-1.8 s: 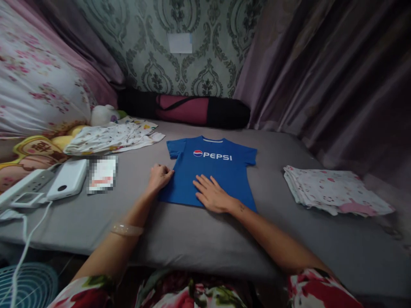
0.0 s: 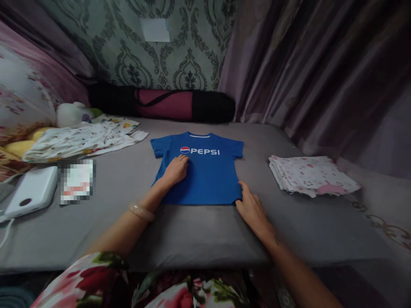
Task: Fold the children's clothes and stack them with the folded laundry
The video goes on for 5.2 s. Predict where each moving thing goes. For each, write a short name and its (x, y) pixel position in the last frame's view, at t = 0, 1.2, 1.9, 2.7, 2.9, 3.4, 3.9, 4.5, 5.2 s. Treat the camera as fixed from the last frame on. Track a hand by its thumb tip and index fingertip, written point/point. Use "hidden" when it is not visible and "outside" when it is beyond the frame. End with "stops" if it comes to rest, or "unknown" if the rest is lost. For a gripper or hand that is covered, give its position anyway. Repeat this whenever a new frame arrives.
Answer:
blue Pepsi T-shirt: (198, 170) (198, 169) (198, 169) (198, 169) (197, 170) (198, 173) (195, 163) (194, 160) (195, 170)
left hand: (188, 164)/(192, 160) (221, 191)/(222, 177) (169, 172)/(169, 167) (164, 149)/(164, 142) (181, 165)/(180, 155) (220, 152)/(219, 154) (248, 149)/(241, 147) (241, 139)/(240, 140) (211, 135)/(208, 137)
right hand: (241, 199)/(240, 182) (215, 169)/(213, 161) (228, 192)/(225, 179) (228, 192)/(225, 181) (229, 193)/(225, 181) (237, 176)/(237, 181) (235, 185)/(238, 192) (236, 189)/(237, 194) (228, 199)/(217, 192)

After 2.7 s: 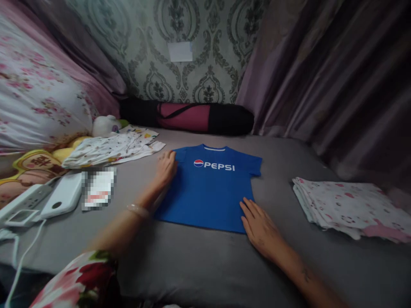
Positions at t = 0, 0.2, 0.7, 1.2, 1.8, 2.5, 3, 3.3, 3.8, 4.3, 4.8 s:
blue Pepsi T-shirt: (211, 186) (209, 186) (210, 189) (207, 178) (206, 175) (206, 187) (208, 187) (208, 187) (203, 184) stops
left hand: (178, 162)/(178, 155) (193, 180)/(193, 169) (234, 169)/(234, 171) (266, 167)/(259, 164) (259, 155)/(258, 157) (226, 149)/(223, 151) (226, 163)/(229, 151) (223, 158)/(224, 153) (239, 212)/(242, 203) (236, 224)/(242, 208) (229, 209)/(234, 202)
right hand: (242, 217)/(239, 203) (244, 219)/(239, 204) (254, 199)/(253, 204) (251, 210)/(254, 218) (252, 216)/(253, 222) (242, 227)/(230, 217) (243, 228)/(228, 219) (240, 228)/(231, 224) (240, 178)/(233, 174) (222, 156)/(228, 152) (222, 153)/(225, 148)

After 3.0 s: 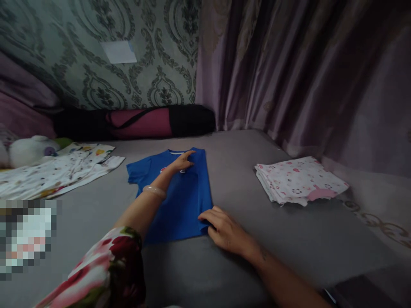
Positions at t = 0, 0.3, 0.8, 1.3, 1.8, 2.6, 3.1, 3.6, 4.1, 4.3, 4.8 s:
blue Pepsi T-shirt: (177, 193) (176, 194) (168, 193) (168, 193) (168, 193) (168, 193) (168, 193) (168, 193) (164, 201) (165, 199) (170, 198)
left hand: (194, 164)/(196, 152) (191, 160)/(191, 154) (208, 211)/(211, 201) (207, 224)/(212, 207) (198, 212)/(203, 203) (177, 198)/(180, 195) (174, 196)/(177, 195) (135, 194)/(133, 195) (139, 204)/(137, 209) (139, 206)/(138, 209) (138, 210)/(140, 210)
right hand: (213, 227)/(197, 222) (210, 228)/(201, 226) (206, 177)/(200, 174) (190, 157)/(196, 152) (189, 155)/(192, 149) (191, 172)/(195, 163) (190, 193)/(195, 180) (186, 223)/(190, 201) (138, 166)/(140, 173) (128, 170)/(133, 168) (133, 167)/(132, 168)

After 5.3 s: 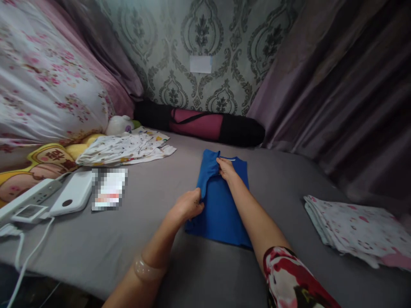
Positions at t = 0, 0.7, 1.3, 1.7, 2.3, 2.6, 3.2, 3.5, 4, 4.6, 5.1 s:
left hand: (201, 204)/(201, 201) (203, 210)/(205, 207) (204, 210)/(203, 207) (205, 222)/(203, 224) (203, 180)/(197, 188) (202, 180)/(197, 187) (206, 184)/(201, 191) (203, 184)/(202, 190) (199, 183)/(198, 188) (188, 180)/(189, 183) (207, 187)/(206, 180)
right hand: (214, 158)/(216, 160) (219, 167)/(219, 161) (200, 163)/(203, 157) (202, 159)/(204, 154) (202, 164)/(208, 159) (202, 158)/(206, 153) (207, 158)/(212, 155) (229, 159)/(236, 157) (211, 170)/(216, 164) (186, 212)/(189, 194) (214, 216)/(216, 195)

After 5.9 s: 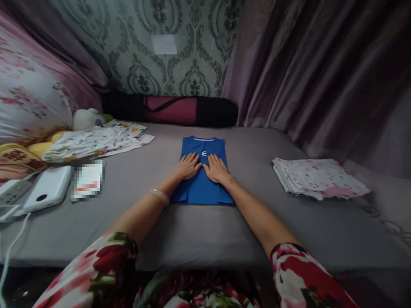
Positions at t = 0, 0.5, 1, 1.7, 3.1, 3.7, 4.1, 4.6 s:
blue Pepsi T-shirt: (202, 171) (202, 171) (202, 171) (203, 164) (203, 160) stops
left hand: (201, 165)/(199, 156) (194, 191)/(190, 173) (183, 203)/(187, 196) (179, 176)/(181, 174) (198, 179)/(197, 168) (195, 178)/(191, 166) (190, 176)/(187, 164) (199, 177)/(198, 165)
right hand: (203, 164)/(209, 156) (210, 198)/(212, 182) (225, 206)/(217, 200) (229, 179)/(223, 174) (198, 184)/(197, 172) (206, 182)/(204, 171) (215, 179)/(215, 166) (208, 178)/(206, 167)

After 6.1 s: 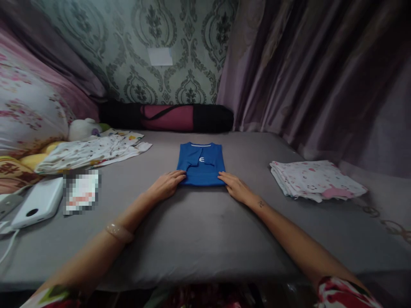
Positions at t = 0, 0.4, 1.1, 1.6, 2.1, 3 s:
blue Pepsi T-shirt: (202, 165) (201, 167) (201, 176) (202, 173) (202, 170) (202, 169)
left hand: (176, 183)/(188, 178) (171, 185)/(187, 179) (174, 184)/(177, 186) (181, 166)/(183, 167) (182, 160)/(183, 161) (181, 159)/(179, 160)
right hand: (227, 184)/(216, 178) (232, 186)/(218, 180) (230, 184)/(224, 181) (224, 164)/(222, 167) (223, 158)/(223, 161) (223, 158)/(225, 162)

